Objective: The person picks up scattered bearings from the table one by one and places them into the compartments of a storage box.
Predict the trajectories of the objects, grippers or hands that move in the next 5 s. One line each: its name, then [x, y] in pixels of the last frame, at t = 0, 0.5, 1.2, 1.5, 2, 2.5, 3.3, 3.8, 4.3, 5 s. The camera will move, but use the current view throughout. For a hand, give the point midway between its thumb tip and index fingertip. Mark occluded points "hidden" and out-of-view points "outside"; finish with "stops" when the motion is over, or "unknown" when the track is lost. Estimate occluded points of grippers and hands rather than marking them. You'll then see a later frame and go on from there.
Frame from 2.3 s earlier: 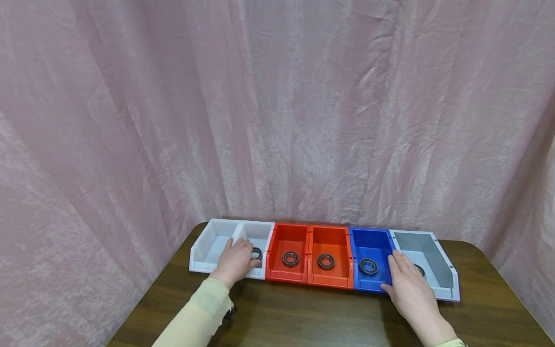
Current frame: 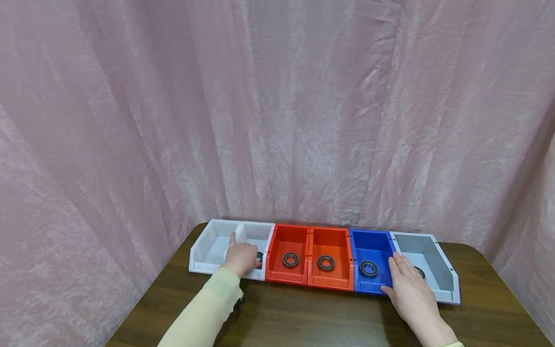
left hand: [255, 263] [255, 264] [256, 263] [255, 260] [257, 252] [256, 250] [253, 251] [250, 255] [247, 260] [241, 269]

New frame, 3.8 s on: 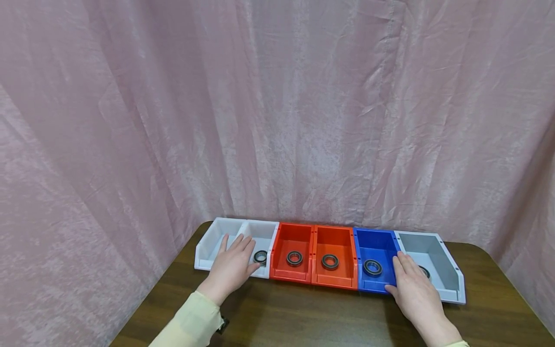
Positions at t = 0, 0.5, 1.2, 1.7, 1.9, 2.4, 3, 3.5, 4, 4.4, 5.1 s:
left hand: [254, 253] [252, 258] [245, 267] [243, 273] [241, 275] [238, 280] [234, 285] [230, 289] [227, 292] [224, 295] [221, 299]

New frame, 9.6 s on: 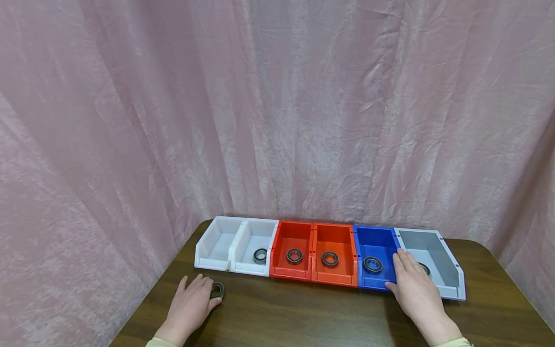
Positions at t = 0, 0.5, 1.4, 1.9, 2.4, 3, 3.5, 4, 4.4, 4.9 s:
dark metal ring bearing: [216, 289] [217, 286] [218, 279] [218, 273] [218, 268] [219, 260] [219, 255] [219, 250] [219, 247] [218, 245]
left hand: [215, 292] [215, 288] [216, 280] [217, 276] [217, 271] [218, 263] [218, 257] [217, 251] [217, 248] [217, 246]

